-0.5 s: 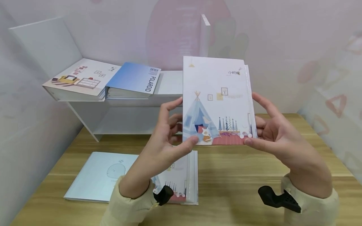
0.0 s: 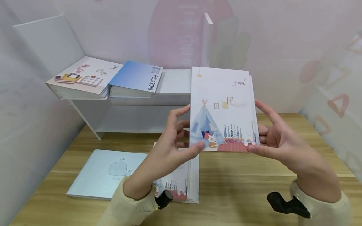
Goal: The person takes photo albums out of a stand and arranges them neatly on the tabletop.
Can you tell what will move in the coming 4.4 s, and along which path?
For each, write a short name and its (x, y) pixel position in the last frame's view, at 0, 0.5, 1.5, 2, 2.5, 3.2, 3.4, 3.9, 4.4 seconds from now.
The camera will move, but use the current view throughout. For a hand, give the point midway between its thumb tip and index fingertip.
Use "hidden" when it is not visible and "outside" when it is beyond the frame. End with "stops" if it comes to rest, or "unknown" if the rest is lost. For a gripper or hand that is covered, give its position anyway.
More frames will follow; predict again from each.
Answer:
white photo album with tent picture: (223, 109) (226, 119) (227, 133) (228, 142) (228, 149) (226, 158) (225, 161) (224, 165) (221, 168)
left hand: (192, 124) (198, 131) (202, 143) (202, 150) (202, 157) (201, 166) (200, 168) (198, 172) (196, 175)
right hand: (247, 123) (249, 130) (247, 143) (247, 151) (245, 162) (241, 172) (240, 174) (238, 176) (236, 179)

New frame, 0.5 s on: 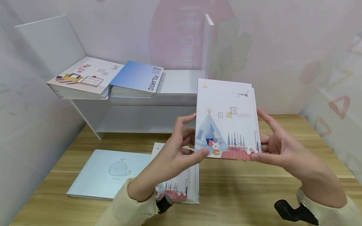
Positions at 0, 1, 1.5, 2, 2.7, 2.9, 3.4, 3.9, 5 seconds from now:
white photo album with tent picture: (227, 119) (228, 133) (229, 143) (229, 149) (226, 159) (226, 161) (224, 166) (221, 169) (219, 172)
left hand: (198, 132) (202, 143) (202, 150) (202, 157) (202, 167) (201, 168) (198, 173) (197, 176) (194, 178)
right hand: (250, 131) (248, 143) (247, 152) (245, 163) (241, 173) (240, 174) (238, 177) (236, 180) (234, 182)

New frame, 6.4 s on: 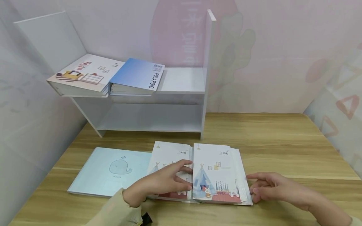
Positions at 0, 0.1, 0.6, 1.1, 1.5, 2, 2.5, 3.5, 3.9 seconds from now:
left hand: (188, 173) (187, 171) (174, 163) (161, 157) (152, 149) (137, 139) (126, 127) (99, 96) (98, 90)
right hand: (247, 183) (247, 182) (239, 172) (229, 163) (221, 157) (209, 150) (198, 142) (181, 116) (177, 108)

